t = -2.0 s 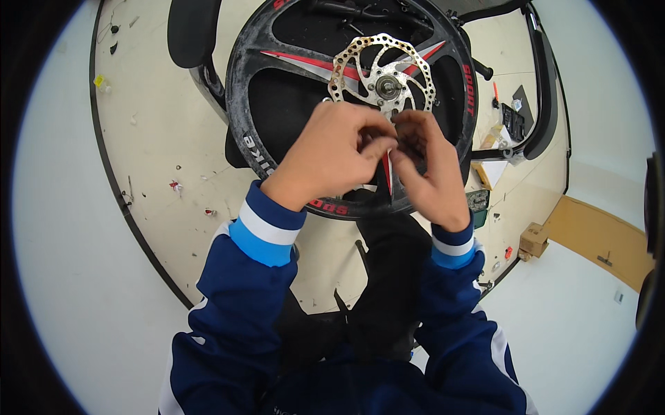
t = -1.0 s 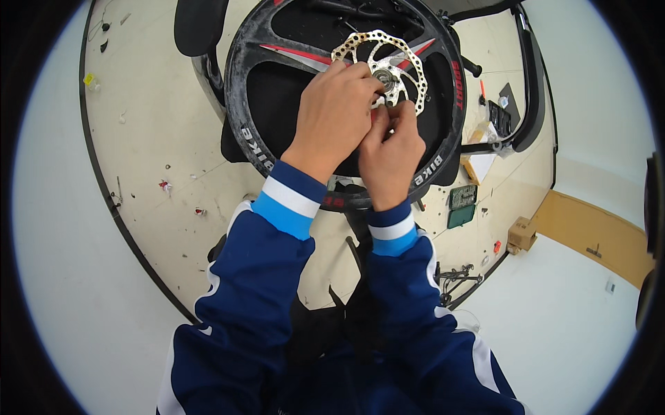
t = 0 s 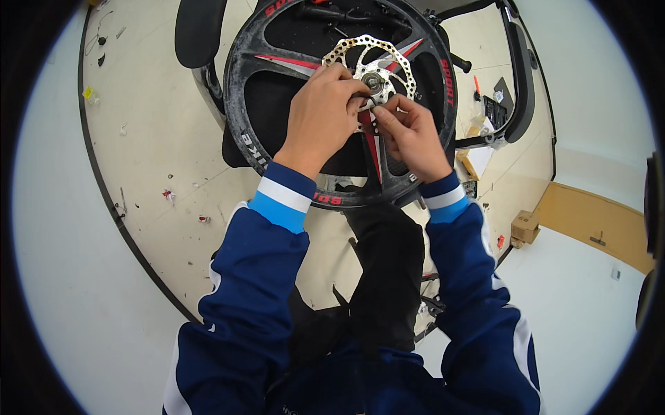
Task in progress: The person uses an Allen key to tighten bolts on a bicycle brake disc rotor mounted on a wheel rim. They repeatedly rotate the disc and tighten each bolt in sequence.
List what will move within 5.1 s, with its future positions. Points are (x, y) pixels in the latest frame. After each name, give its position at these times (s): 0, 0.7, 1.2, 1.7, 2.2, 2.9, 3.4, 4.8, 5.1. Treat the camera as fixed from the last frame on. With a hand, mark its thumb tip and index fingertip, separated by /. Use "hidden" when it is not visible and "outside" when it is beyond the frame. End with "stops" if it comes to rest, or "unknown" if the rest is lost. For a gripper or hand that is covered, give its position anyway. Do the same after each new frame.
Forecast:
black Allen key: (370, 101) (363, 118) (358, 131) (356, 118) (349, 107) (345, 114) (349, 58) (314, 42) (319, 35)
left hand: (358, 100)/(363, 91) (358, 98)/(362, 91) (355, 155)/(340, 149) (339, 150)/(333, 141) (307, 135)/(336, 111) (327, 154)/(336, 131) (356, 98)/(353, 79) (328, 83)/(321, 63) (338, 72)/(330, 54)
right hand: (376, 110)/(378, 120) (363, 106)/(365, 121) (369, 95)/(354, 111) (382, 79)/(382, 76) (371, 78)/(374, 82) (414, 98)/(420, 92) (400, 88)/(396, 82) (378, 106)/(382, 99) (372, 97)/(385, 97)

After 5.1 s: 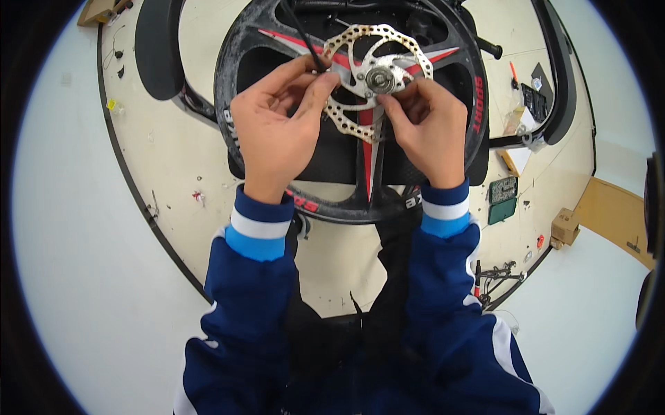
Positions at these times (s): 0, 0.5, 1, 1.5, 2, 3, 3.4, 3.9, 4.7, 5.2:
black Allen key: (306, 38) (314, 43) (370, 65) (367, 71) (389, 108) (377, 119) (399, 137) (356, 89) (370, 68) (424, 76)
left hand: (333, 79)/(324, 58) (337, 86)/(329, 66) (367, 102)/(362, 82) (359, 105)/(357, 83) (361, 133)/(368, 116) (360, 146)/(357, 133) (410, 172)/(392, 168) (325, 88)/(319, 74) (377, 43)/(375, 31) (418, 89)/(419, 72)
right hand: (385, 101)/(400, 100) (389, 109)/(402, 106) (387, 108)/(395, 102) (378, 107)/(391, 101) (420, 89)/(410, 83) (397, 104)/(392, 89) (397, 103)/(390, 89) (389, 103)/(392, 91) (378, 118)/(388, 109) (401, 120)/(403, 111)

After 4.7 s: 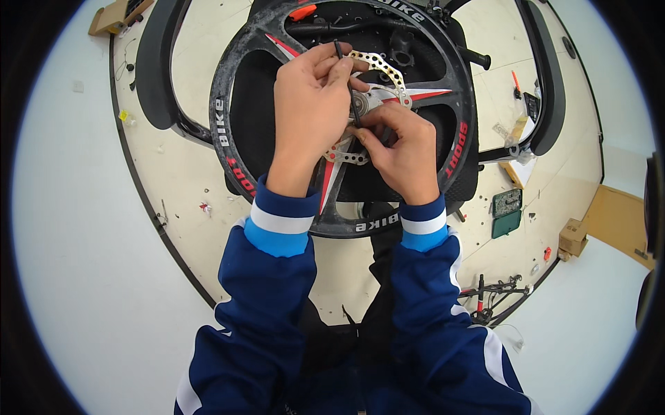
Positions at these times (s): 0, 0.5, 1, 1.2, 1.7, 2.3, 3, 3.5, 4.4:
black Allen key: (347, 85) (399, 89) (380, 142) (341, 151) (346, 72) (401, 149) (384, 93) (394, 99) (381, 92)
left hand: (351, 61)/(351, 48) (393, 102)/(395, 85) (360, 124)/(362, 99) (299, 109)/(291, 88) (283, 107)/(286, 98) (371, 181)/(373, 163) (376, 94)/(386, 78) (373, 94)/(386, 75) (377, 104)/(384, 84)
right hand: (358, 132)/(367, 123) (380, 133)/(381, 124) (391, 173)/(398, 153) (322, 194)/(325, 181) (321, 44)/(341, 43) (425, 119)/(424, 114) (370, 113)/(373, 107) (376, 113)/(377, 104) (368, 119)/(371, 104)

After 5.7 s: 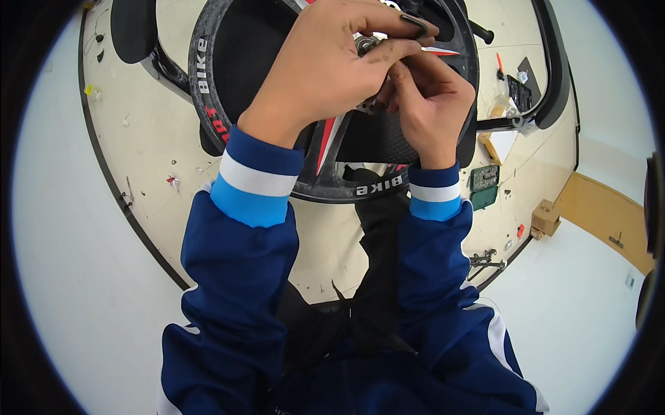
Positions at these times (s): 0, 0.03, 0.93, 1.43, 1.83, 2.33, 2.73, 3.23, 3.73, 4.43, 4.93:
black Allen key: (415, 25) (420, 29) (412, 29) (411, 65) (391, 72) (379, 68) (381, 68) hidden hidden (421, 79) (444, 73)
left hand: (409, 51)/(413, 33) (407, 48)/(411, 31) (400, 40)/(400, 21) (398, 57)/(402, 35) (354, 46)/(360, 27) (336, 37)/(311, 14) (338, 42)/(319, 16) (337, 41)/(316, 20) (338, 40)/(322, 25) (317, 26)/(306, 27) (326, 43)/(308, 40)
right hand: (386, 65)/(390, 46) (386, 64)/(391, 48) (388, 58)/(390, 44) (409, 92)/(413, 79) (396, 78)/(398, 64) (389, 75)/(387, 62) (397, 72)/(386, 60) (375, 81)/(377, 74) (455, 72)/(455, 81) (418, 82)/(422, 80) (419, 69)/(422, 68)

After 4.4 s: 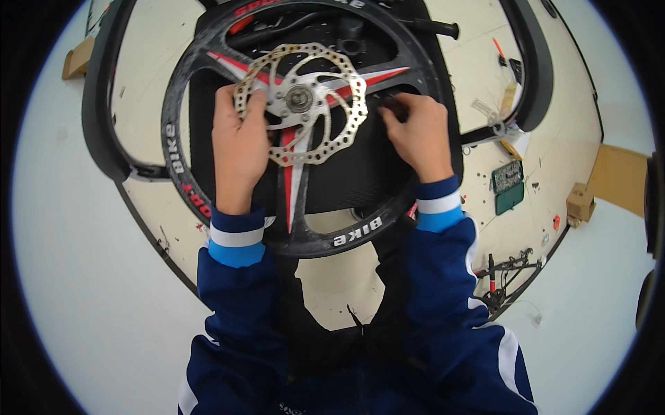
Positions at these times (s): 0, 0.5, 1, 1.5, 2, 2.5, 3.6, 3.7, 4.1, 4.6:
black bicycle wheel with silver brake rotor: (301, 110) (291, 122) (285, 125) stops
black Allen key: (389, 103) (395, 99) (355, 105) (355, 108) (360, 105) (360, 107) (375, 96) (376, 90) (358, 93) (356, 99)
left hand: (260, 91)/(255, 91) (267, 109)/(257, 106) (270, 106)/(259, 104) (270, 103)/(260, 100) (273, 97)/(263, 95) (272, 99)/(262, 96) (272, 99)/(262, 97) (273, 100)/(264, 99) stops
right hand: (385, 108)/(392, 103) (365, 104)/(373, 99) (329, 112)/(338, 100) (332, 116)/(338, 103) (334, 105)/(340, 97) (332, 113)/(340, 101) (343, 98)/(347, 83) (343, 91)/(346, 72) (331, 97)/(330, 83) (330, 99)/(328, 88)

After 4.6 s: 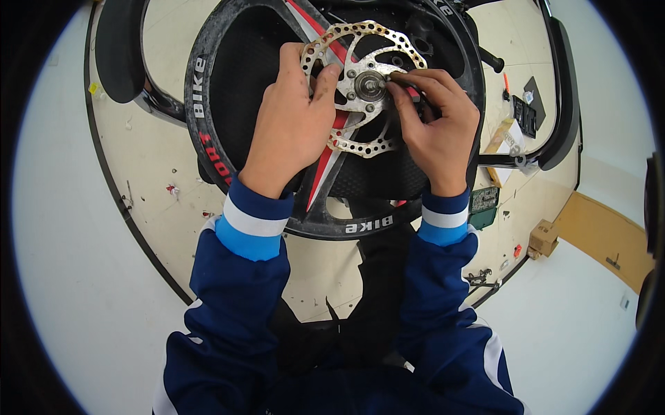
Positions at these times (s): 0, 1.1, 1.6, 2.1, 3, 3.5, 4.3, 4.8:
black Allen key: (422, 95) (422, 89) (447, 90) (425, 69) (420, 46) (416, 53) (431, 59) (425, 58)
left hand: (333, 68)/(317, 64) (333, 67)/(316, 64) (334, 67)/(316, 66) (380, 62)/(373, 47) (386, 72)/(393, 57) (392, 75)/(395, 57) (388, 73)/(391, 56) (377, 62)/(385, 40)
right hand: (395, 86)/(398, 75) (387, 84)/(401, 74) (462, 62)/(444, 54) (468, 54)/(443, 49) (414, 60)/(422, 40) (402, 62)/(416, 45) (431, 57)/(429, 46) (431, 65)/(429, 55)

